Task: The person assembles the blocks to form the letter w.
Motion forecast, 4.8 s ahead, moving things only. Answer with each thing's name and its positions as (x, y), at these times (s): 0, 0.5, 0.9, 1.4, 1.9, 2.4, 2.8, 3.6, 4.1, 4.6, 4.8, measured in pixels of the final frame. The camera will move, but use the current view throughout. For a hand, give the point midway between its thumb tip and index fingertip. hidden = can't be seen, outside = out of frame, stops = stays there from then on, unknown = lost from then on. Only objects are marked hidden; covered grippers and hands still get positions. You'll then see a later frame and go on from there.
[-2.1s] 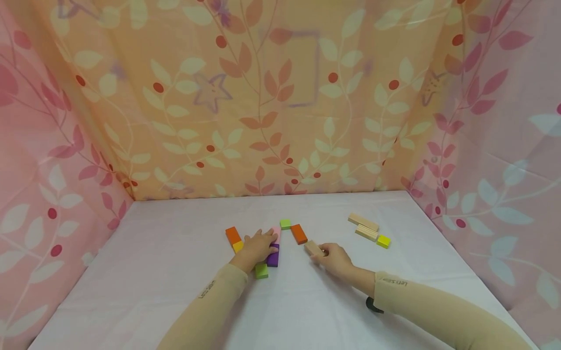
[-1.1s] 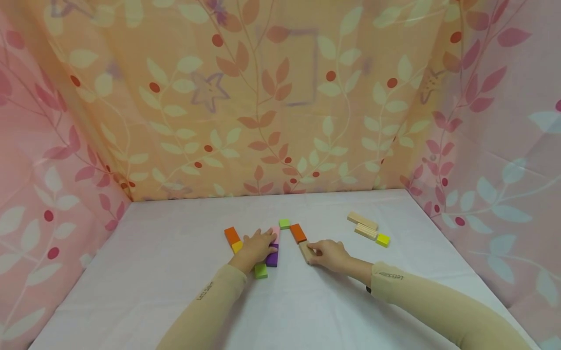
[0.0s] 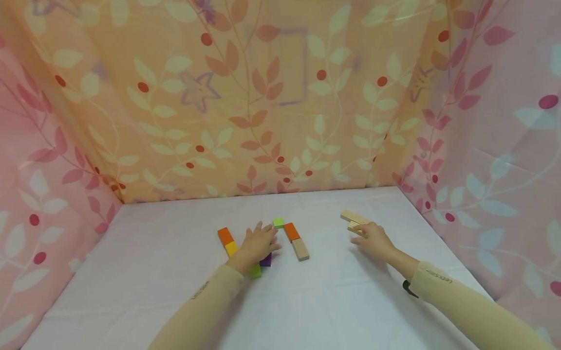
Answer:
yellow cube: (376, 237) (376, 237) (376, 237) (374, 234) (350, 240) (330, 254) (323, 257) (316, 261) stops
left hand: (278, 241) (297, 238) (299, 240) stops
right hand: (353, 236) (384, 235) (380, 240) (377, 237) (352, 244) (331, 259) (325, 261) (317, 264) (317, 261) (350, 225) (361, 219)

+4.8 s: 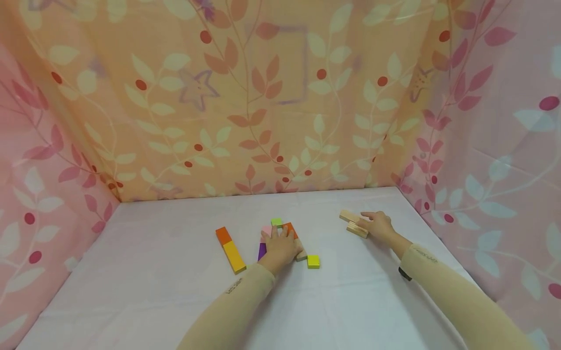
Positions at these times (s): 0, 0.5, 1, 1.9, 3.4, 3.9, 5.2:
long plain wooden block: (352, 218) (354, 219) (356, 218) (333, 235) (326, 244) stops
short striped wooden block: (357, 229) (357, 229) (357, 229) (357, 229) (357, 229) (357, 229) (346, 214)
right hand: (360, 219) (364, 223) (364, 220) (333, 221) (327, 234) (354, 225) (349, 208)

